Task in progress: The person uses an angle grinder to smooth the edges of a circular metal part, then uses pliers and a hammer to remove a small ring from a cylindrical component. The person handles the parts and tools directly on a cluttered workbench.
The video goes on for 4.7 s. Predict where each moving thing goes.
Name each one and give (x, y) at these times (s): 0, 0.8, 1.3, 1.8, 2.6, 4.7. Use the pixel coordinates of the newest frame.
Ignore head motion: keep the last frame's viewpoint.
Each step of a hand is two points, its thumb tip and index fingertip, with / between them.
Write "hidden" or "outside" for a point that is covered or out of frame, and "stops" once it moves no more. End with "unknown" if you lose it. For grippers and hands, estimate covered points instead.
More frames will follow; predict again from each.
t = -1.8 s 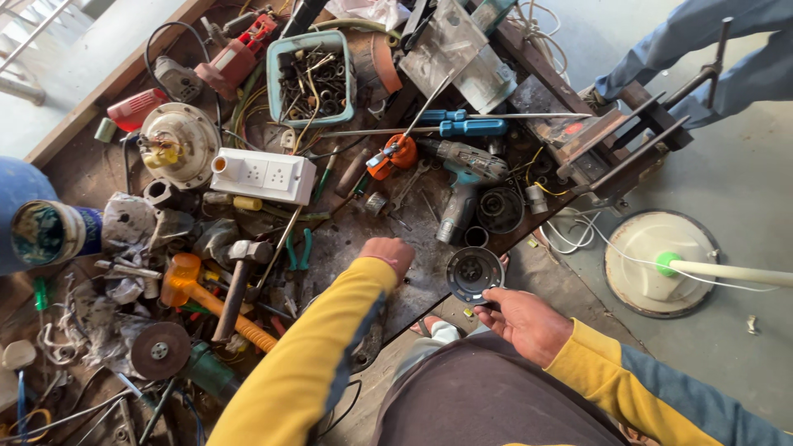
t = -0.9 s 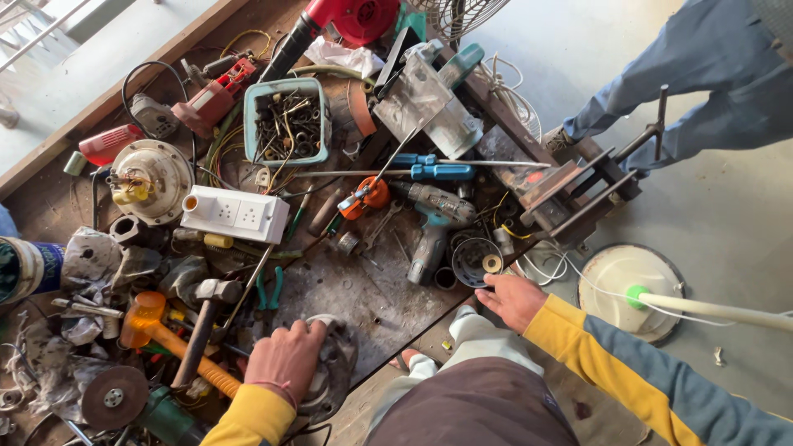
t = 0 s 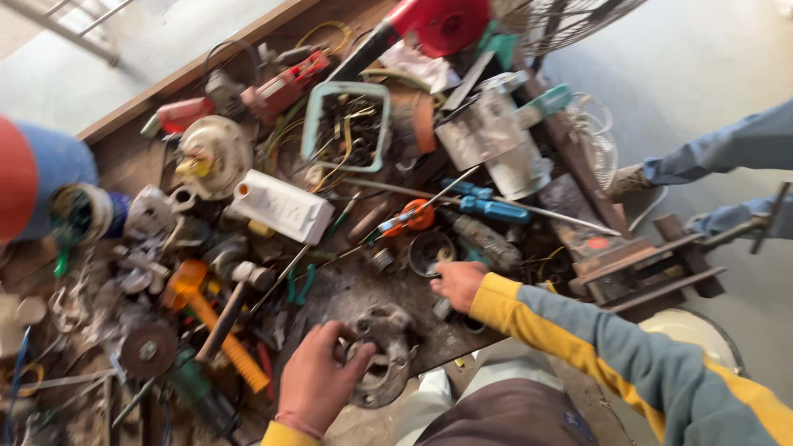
black round cap: (431, 254) (421, 269) stops
circular metal flange: (372, 357) (346, 375) stops
small metal cylinder with bearing ring: hidden (345, 393) (338, 429) (354, 417) (464, 375) (399, 353)
grey and teal cordless drill: (476, 245) (476, 245) (476, 245) (476, 245) (466, 270) (144, 437)
left hand: (362, 356)/(344, 347) (316, 400)/(332, 381) (316, 423)/(332, 408) outside (439, 317)/(424, 309) (237, 431)/(221, 427)
right hand: (447, 264)/(437, 265) (374, 390)/(381, 384) (352, 410)/(353, 412) (364, 408)/(362, 411) (477, 365)/(466, 367) (411, 345)/(406, 348)

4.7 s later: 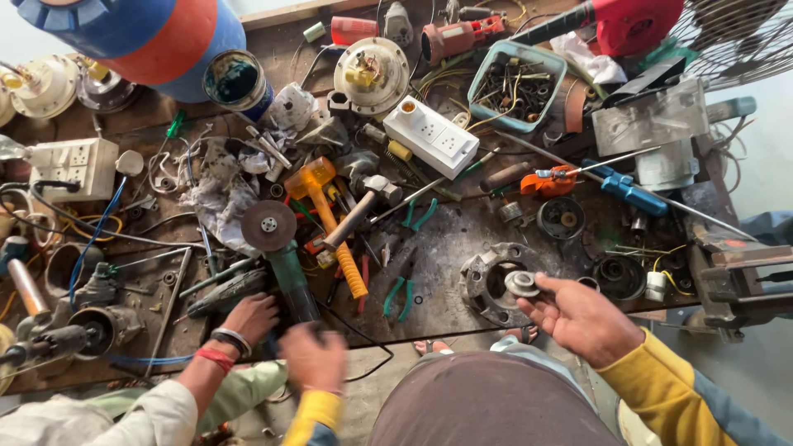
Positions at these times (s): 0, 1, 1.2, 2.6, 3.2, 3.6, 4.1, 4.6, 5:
small metal cylinder with bearing ring: (522, 284) (508, 307) (506, 308) (509, 290) (507, 288) (499, 292) (509, 297) stops
green-handled long-nose pliers: (403, 282) (453, 300) (453, 302) (428, 292) (451, 301) (441, 286) (419, 289) (457, 308) (460, 307)
left hand: (317, 321)/(301, 312) (416, 325)/(430, 306) (415, 327)/(433, 306) (407, 319)/(415, 295) (423, 326)/(428, 311) (413, 313)/(413, 302) (401, 315)/(413, 302) (434, 333)/(451, 322) (438, 334)/(451, 321)
right hand: (541, 278)/(529, 282) (523, 297)/(511, 299) (519, 298)/(510, 300) (522, 278)/(510, 284) (520, 277)/(509, 282) (509, 287)/(497, 293) (518, 290)/(505, 298) (523, 287)/(517, 296) (521, 284)/(515, 291)

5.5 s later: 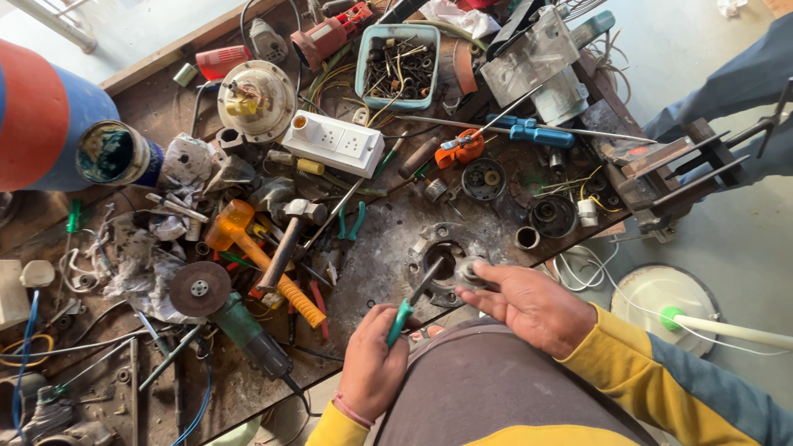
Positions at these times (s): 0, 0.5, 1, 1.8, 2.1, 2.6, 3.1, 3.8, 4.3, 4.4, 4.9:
small metal cylinder with bearing ring: (471, 271) (489, 285) (480, 281) (480, 273) (475, 272) (475, 271) (477, 268) (475, 272) stops
green-handled long-nose pliers: (408, 305) (425, 310) (437, 305) (449, 290) (450, 287) (460, 271) (466, 267) (462, 267) (462, 271) stops
left hand: (402, 337)/(412, 321) (412, 341)/(415, 322) (428, 336)/(424, 321) (439, 313)/(434, 310) (438, 310)/(433, 309) (445, 293)/(439, 290) stops
right hand: (484, 266)/(474, 272) (497, 288)/(492, 289) (487, 284)/(487, 288) (485, 273)/(485, 276) (482, 276)/(485, 278) (480, 273)/(480, 280) (481, 273)/(479, 282) (480, 276)/(480, 284) stops

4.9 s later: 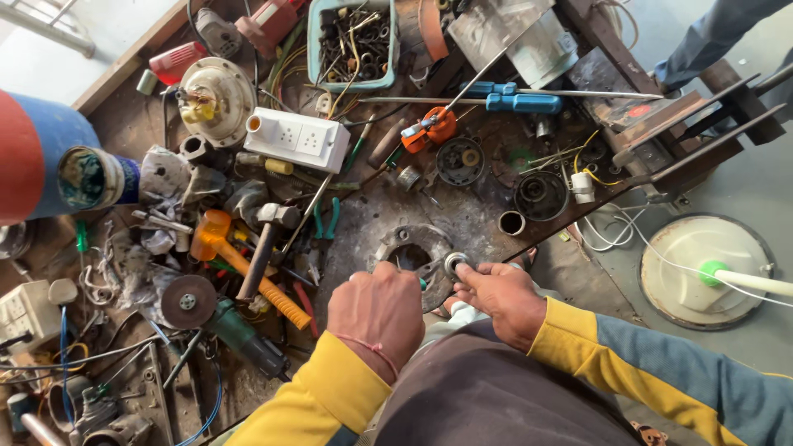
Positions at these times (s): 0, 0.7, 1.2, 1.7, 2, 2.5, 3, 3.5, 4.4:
green-handled long-nose pliers: (424, 280) (429, 277) (431, 273) (431, 276) (426, 264) (392, 280) (346, 331) (379, 287) (411, 246)
left hand: (400, 298)/(399, 300) (400, 303)/(398, 304) (404, 297)/(402, 301) (406, 296)/(402, 300) (432, 290)/(404, 281) (361, 308)/(377, 303) (348, 345)/(315, 320) (364, 253)/(372, 266) (431, 239)/(427, 249)

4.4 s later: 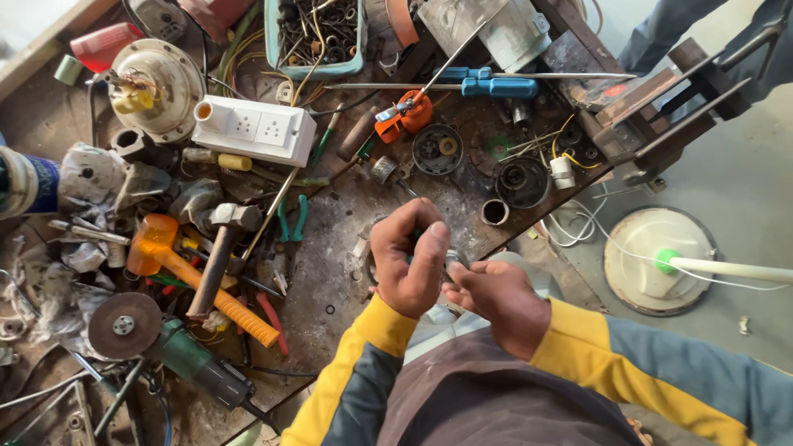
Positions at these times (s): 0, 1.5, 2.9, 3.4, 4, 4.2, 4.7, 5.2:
small metal cylinder with bearing ring: (452, 263) (444, 265) (446, 263) (447, 262) (446, 262) (448, 265) (451, 285) (423, 302)
green-handled long-nose pliers: (415, 242) hidden hidden hidden (440, 250) (438, 262) (339, 327) (321, 366)
left hand: (439, 231)/(433, 244) (422, 252)/(420, 261) (421, 251)/(418, 263) (427, 250)/(426, 256) (424, 245)/(420, 253) (414, 257)/(408, 264) (390, 278)/(394, 261) (404, 309)/(404, 301)
right hand: (452, 268)/(453, 276) (451, 265)/(452, 271) (451, 263)/(449, 274) (453, 265)/(454, 277) (450, 263)/(451, 276) (457, 267)/(457, 279) (466, 287)/(451, 292) (438, 295)/(433, 306)

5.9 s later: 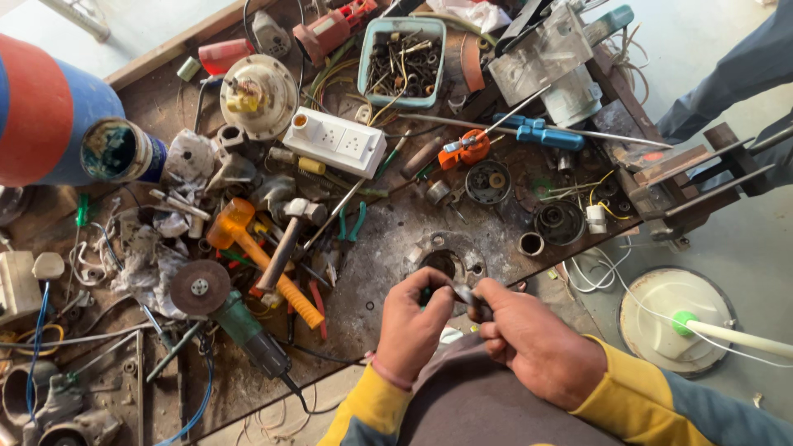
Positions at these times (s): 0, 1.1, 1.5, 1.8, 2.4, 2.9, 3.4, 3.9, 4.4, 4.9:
small metal cylinder with bearing ring: (470, 299) (508, 290) (507, 284) (508, 282) (509, 283) (490, 286) stops
green-handled long-nose pliers: (425, 296) (359, 285) (383, 281) (397, 293) stops
red-handled pliers: (315, 295) (315, 295) (315, 295) (315, 295) (305, 291) (406, 324) (435, 312) (430, 310) (422, 311) (431, 312)
left hand: (451, 288)/(455, 291) (313, 276)/(329, 278) (393, 281)/(375, 284) (372, 292)/(355, 282) (321, 303)/(297, 292) (375, 370)/(387, 345) (419, 340)/(404, 318) (420, 337)/(407, 326) (399, 362)/(420, 328) (409, 359)/(422, 326)
right hand: (480, 291)/(479, 304) (516, 282)/(513, 301) (517, 279)/(509, 297) (517, 277)/(509, 295) (519, 269)/(506, 289) (501, 284)/(503, 300) (498, 280)/(497, 299) (501, 280)/(499, 294) (501, 280)/(501, 295) (504, 280)/(504, 299)

